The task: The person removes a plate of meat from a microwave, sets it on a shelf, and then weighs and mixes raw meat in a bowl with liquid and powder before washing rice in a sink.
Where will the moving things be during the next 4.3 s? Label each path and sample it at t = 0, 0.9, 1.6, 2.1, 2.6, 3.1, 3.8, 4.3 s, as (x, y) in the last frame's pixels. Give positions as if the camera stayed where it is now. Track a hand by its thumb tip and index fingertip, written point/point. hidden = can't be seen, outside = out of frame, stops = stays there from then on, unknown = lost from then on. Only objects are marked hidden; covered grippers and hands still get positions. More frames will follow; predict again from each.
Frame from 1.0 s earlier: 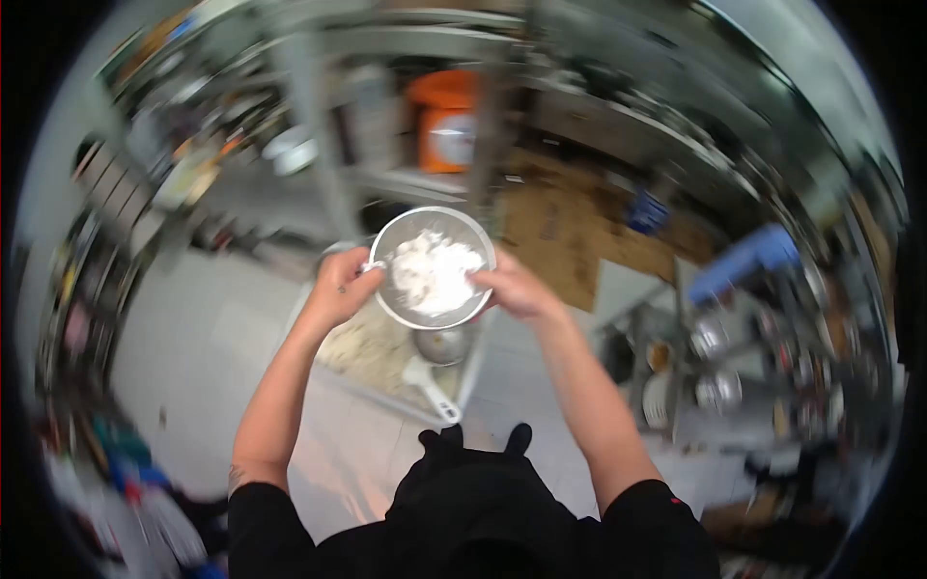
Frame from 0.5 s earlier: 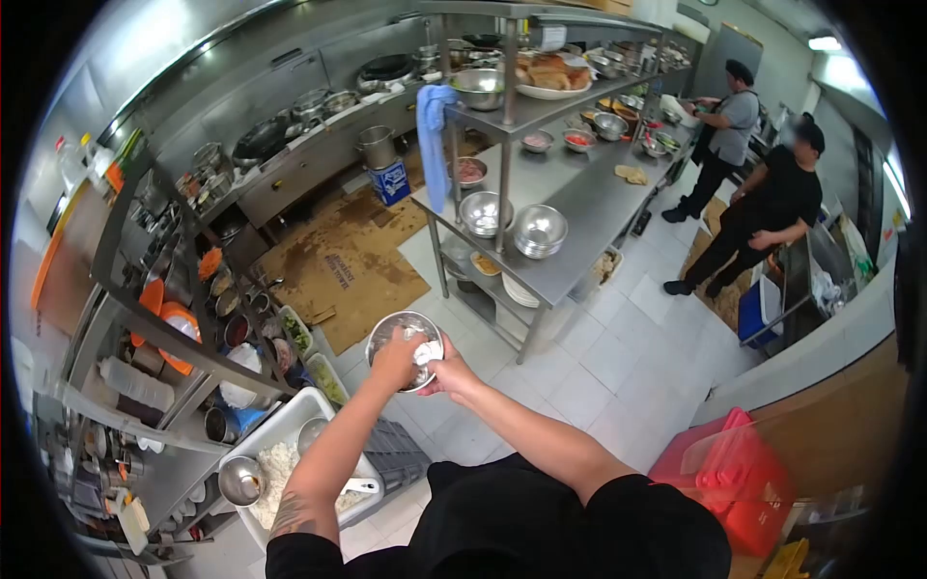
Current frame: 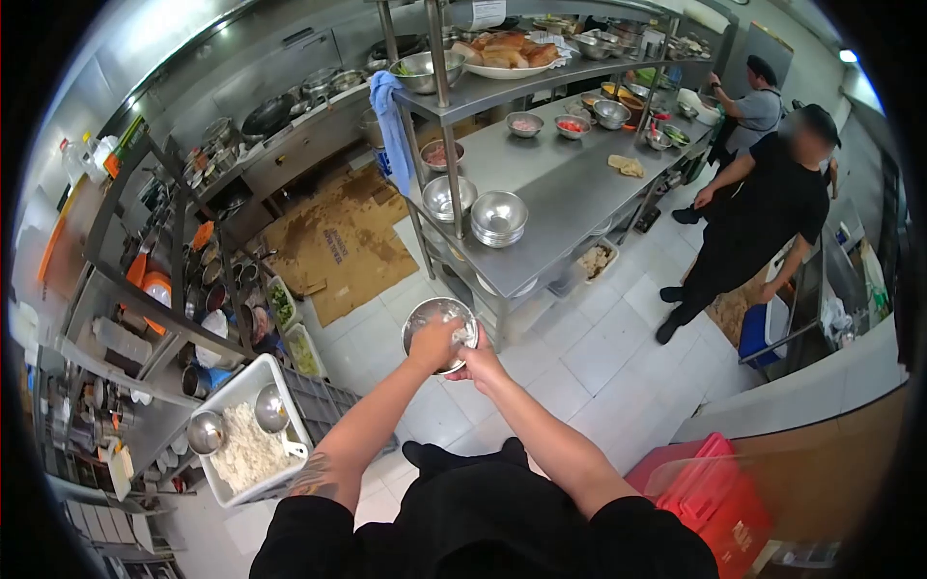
steel bowl of white rice: (439, 334) (451, 352) (433, 362) (438, 361) (485, 353) (540, 337) (674, 449) (749, 465)
left hand: (456, 349)/(461, 327) (462, 374)/(473, 346) (439, 365)/(435, 351) (442, 366)/(449, 345) (495, 372)/(509, 353) (545, 359)/(557, 343) (670, 460)/(683, 465) (752, 472)/(764, 469)
right hand: (457, 355)/(470, 317) (474, 371)/(479, 330) (457, 377)/(456, 338) (462, 380)/(465, 342) (510, 372)/(511, 338) (563, 362)/(565, 328) (675, 478)/(690, 455) (746, 490)/(757, 472)

